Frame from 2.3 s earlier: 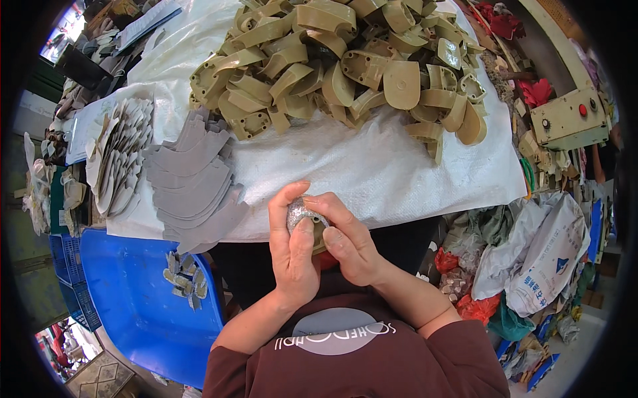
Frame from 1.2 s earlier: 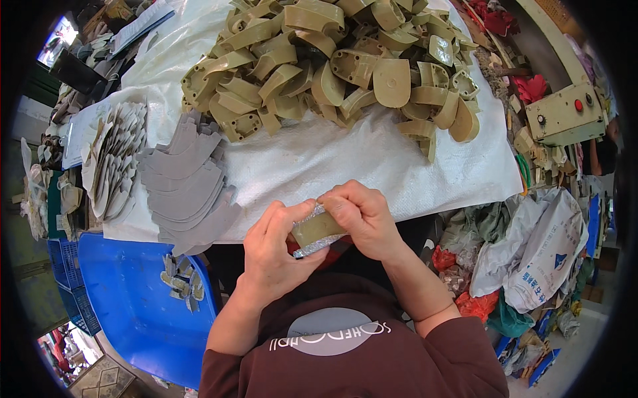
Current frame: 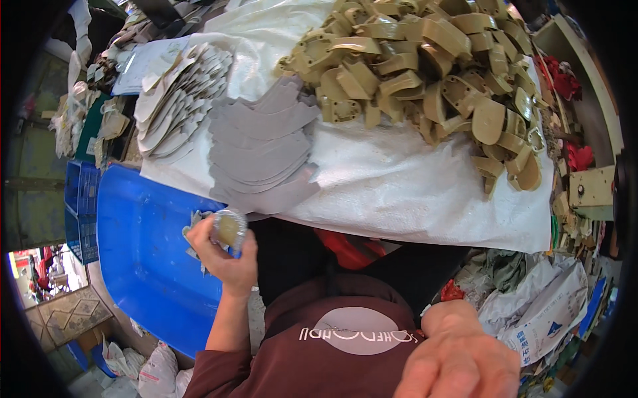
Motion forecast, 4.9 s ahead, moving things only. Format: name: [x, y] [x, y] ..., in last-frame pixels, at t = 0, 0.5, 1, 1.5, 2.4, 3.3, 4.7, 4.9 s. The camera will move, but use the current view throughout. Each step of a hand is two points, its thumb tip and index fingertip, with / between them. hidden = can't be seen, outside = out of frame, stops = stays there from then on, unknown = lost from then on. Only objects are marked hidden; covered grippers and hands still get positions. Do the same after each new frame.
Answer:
curved gray-backed glitter strip: hidden [254, 178] [267, 174] [363, 207] [345, 186] [348, 193] [367, 212] [364, 213]
tan plastic shoe heel: hidden hidden hidden hidden hidden [460, 179] [392, 240] [385, 238]
left hand: [242, 230]/[213, 217] [218, 205]/[206, 183] [227, 171]/[218, 142] [342, 192]/[363, 178] [312, 174]/[354, 167] [314, 179]/[355, 173] [348, 212]/[386, 201] [349, 214]/[384, 201]
right hand: outside [296, 181]/[284, 170] [324, 179]/[325, 176] [404, 206]/[419, 188] [474, 137]/[482, 120] [464, 195]/[465, 174] [387, 231]/[407, 229] [382, 234]/[398, 230]

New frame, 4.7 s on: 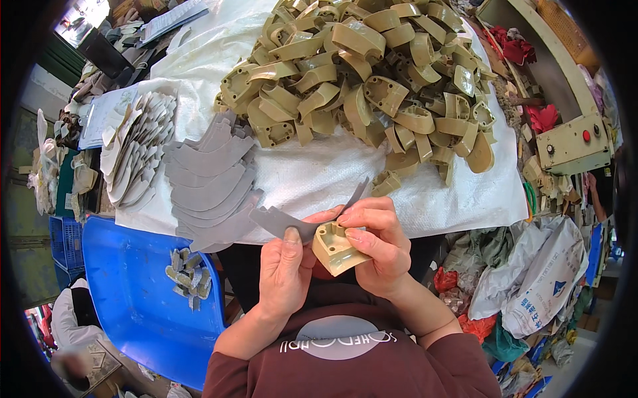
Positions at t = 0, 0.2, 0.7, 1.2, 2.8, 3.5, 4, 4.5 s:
curved gray-backed glitter strip: [305, 228] [303, 228] [309, 222] [328, 211] [343, 230] [345, 247] [327, 232] hidden
tan plastic shoe heel: [339, 249] [332, 248] [328, 234] [332, 222] [331, 244] [334, 257] [329, 239] [335, 241]
left hand: [288, 231]/[330, 212] [290, 233]/[328, 212] [292, 227]/[300, 214] [313, 235]/[318, 217] [326, 262]/[326, 261] [334, 266]/[325, 268] [324, 243]/[316, 238] [333, 246]/[323, 238]
right hand: [336, 240]/[346, 237] [332, 243]/[338, 239] [338, 242]/[337, 240] [341, 240]/[336, 232] [369, 229]/[343, 227] [346, 262]/[329, 218] [335, 238]/[333, 220] [346, 239]/[343, 227]

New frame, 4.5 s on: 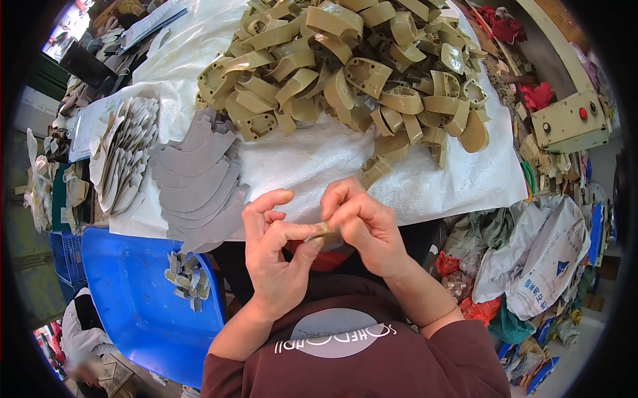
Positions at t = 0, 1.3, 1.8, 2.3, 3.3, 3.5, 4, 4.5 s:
curved gray-backed glitter strip: hidden [302, 233] [282, 212] [306, 218] [320, 204] [302, 208] hidden hidden
tan plastic shoe heel: [325, 233] [311, 245] [298, 227] [310, 235] [315, 228] [300, 233] hidden hidden
curved gray-backed glitter strip: hidden hidden hidden hidden hidden hidden [187, 180] [188, 156]
left hand: [324, 238]/[313, 231] [288, 235]/[281, 187] [254, 234]/[272, 180] [319, 251]/[299, 212] [325, 232]/[293, 217] [317, 234]/[281, 217] [174, 268]/[151, 260] [209, 208]/[193, 185]
right hand: [335, 230]/[333, 218] [313, 245]/[293, 221] [313, 230]/[301, 193] [329, 215]/[315, 206] [325, 210]/[312, 195] [312, 219]/[302, 196] [232, 180]/[217, 168] [228, 159]/[219, 153]

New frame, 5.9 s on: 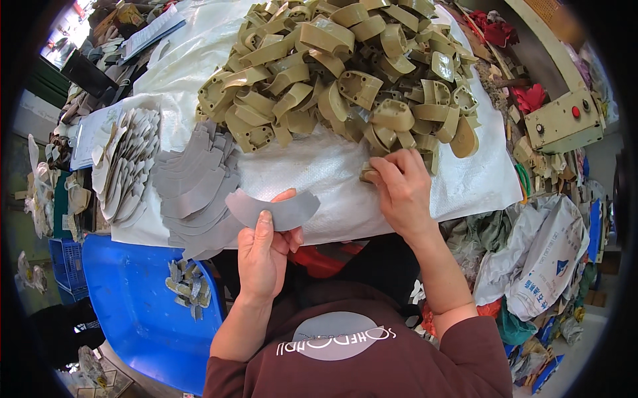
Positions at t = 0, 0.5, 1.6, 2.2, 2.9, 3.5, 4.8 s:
curved gray-backed glitter strip: [273, 212] [279, 212] [290, 221] [298, 220] [315, 201] hidden [307, 221]
tan plastic shoe heel: [371, 174] [378, 198] [327, 242] [322, 229] [320, 212] [325, 242] [320, 230]
left hand: [261, 210]/[291, 194] [274, 213]/[289, 193] [292, 233]/[315, 207] [276, 227]/[292, 210] [302, 232]/[305, 209] [337, 247]/[317, 243] [323, 250]/[325, 243]
right hand: [372, 181]/[372, 167] [377, 212]/[374, 195] [331, 232]/[338, 229] [333, 232]/[329, 227] [330, 224]/[326, 209] [325, 257]/[321, 238] [348, 237]/[329, 224]

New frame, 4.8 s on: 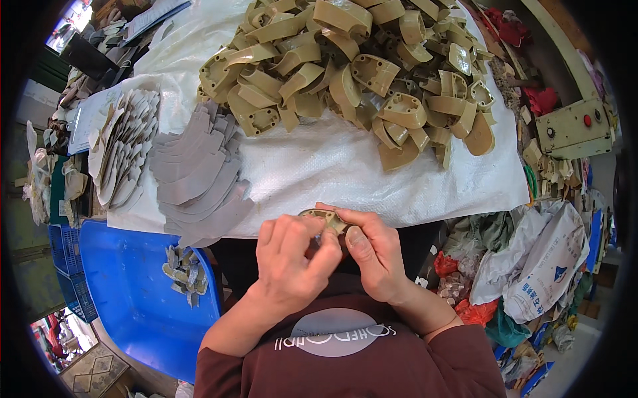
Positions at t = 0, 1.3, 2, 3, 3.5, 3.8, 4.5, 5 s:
curved gray-backed glitter strip: [311, 212] [332, 222] [319, 248] [305, 211] [306, 217] [318, 210] [329, 205] [310, 207]
tan plastic shoe heel: [325, 223] [342, 222] [337, 237] [316, 232] [318, 220] [327, 225] [331, 229] [309, 230]
left hand: [326, 243]/[329, 236] [338, 224]/[329, 218] [314, 247]/[318, 179] [299, 221]/[290, 178] [323, 239]/[282, 172] [339, 245]/[318, 202] [343, 234]/[318, 211] [321, 231]/[291, 215]
right hand: [354, 232]/[334, 216] [337, 214]/[344, 214] [338, 262]/[349, 195] [336, 239]/[311, 205] [323, 234]/[331, 188] [353, 211]/[339, 197] [347, 204]/[331, 200] [319, 221]/[310, 197]

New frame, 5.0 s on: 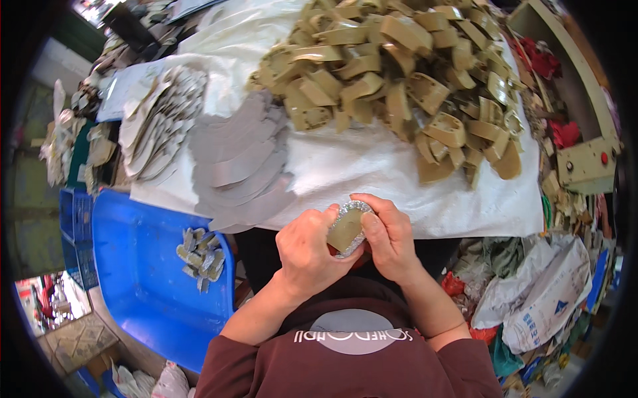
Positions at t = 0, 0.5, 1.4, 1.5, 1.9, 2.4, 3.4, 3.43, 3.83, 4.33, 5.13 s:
curved gray-backed glitter strip: hidden [227, 170] [324, 132] [320, 130] [333, 120] [350, 207] [331, 199] [330, 198] [325, 202] [306, 182] [309, 179]
tan plastic shoe heel: [436, 168] [436, 168] [436, 168] [436, 168] [436, 168] [436, 168] [406, 199] [408, 206] [407, 209] [350, 231] hidden
curved gray-backed glitter strip: hidden hidden [290, 184] [281, 173] [299, 178] hidden hidden hidden hidden hidden hidden
left hand: [355, 232]/[333, 211] [194, 249]/[175, 241] [233, 202]/[223, 178] [225, 204]/[215, 180] [257, 199]/[271, 180] [319, 254]/[330, 214] [312, 197]/[328, 185] [315, 198]/[329, 185] [312, 203]/[337, 187] [293, 184]/[319, 163] [297, 178]/[327, 165]
right hand: [358, 221]/[351, 198] [268, 197]/[261, 178] [325, 167]/[338, 159] [322, 168]/[335, 159] [346, 168]/[358, 160] [352, 232]/[355, 220] [402, 208]/[407, 187] [405, 212]/[410, 189] [417, 229]/[432, 207] [349, 247]/[352, 207] [432, 160]/[439, 132]

